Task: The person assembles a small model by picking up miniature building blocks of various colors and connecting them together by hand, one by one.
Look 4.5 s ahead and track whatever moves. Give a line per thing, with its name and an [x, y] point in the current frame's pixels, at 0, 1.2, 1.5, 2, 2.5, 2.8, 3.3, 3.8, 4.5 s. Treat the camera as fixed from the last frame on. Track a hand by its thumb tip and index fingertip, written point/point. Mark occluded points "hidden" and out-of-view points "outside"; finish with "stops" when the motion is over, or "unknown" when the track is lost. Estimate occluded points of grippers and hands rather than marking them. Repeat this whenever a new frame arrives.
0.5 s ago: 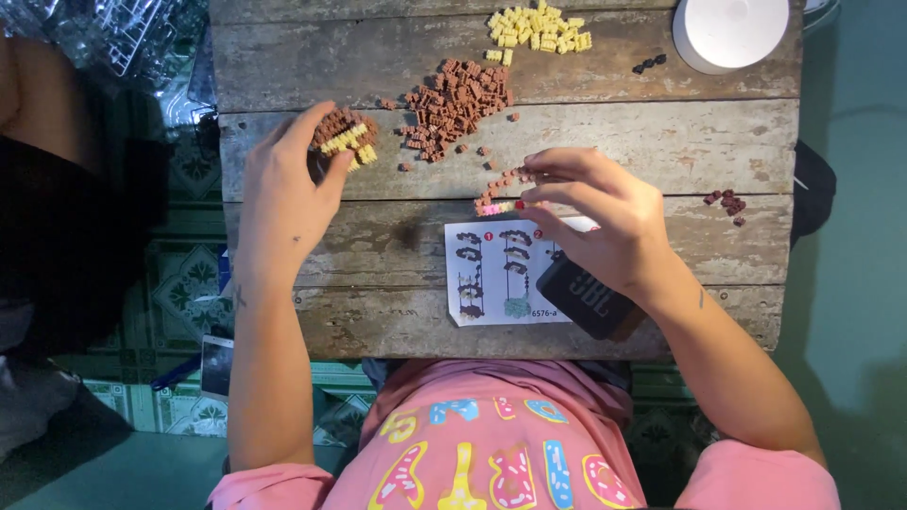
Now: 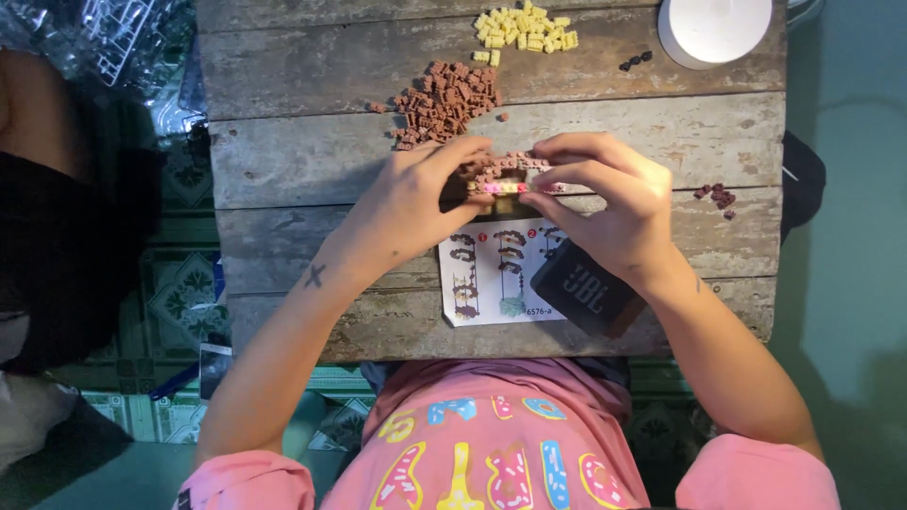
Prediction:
brown and yellow block model: [489, 191] [495, 194] [495, 194] [504, 194] [507, 189] [508, 190] [511, 178] [508, 183] [517, 182]
brown block ring with pink, yellow and red strip: [512, 173] [500, 175] [501, 175] [508, 176] [507, 176] [506, 176] [511, 172] [508, 194] [517, 193]
left hand: [484, 205]/[489, 145] [488, 193]/[499, 177] [486, 192]/[498, 176] [486, 198]/[501, 175] [490, 192]/[500, 177] [493, 192]/[503, 171] [493, 191]/[501, 162] [504, 201]/[507, 181] [501, 199]/[495, 181]
right hand: [521, 191]/[539, 186] [528, 194]/[515, 180] [529, 194]/[515, 178] [523, 196]/[518, 174] [525, 187]/[517, 165] [522, 187]/[518, 165] [519, 187]/[520, 145] [513, 201]/[524, 182] [527, 212]/[547, 135]

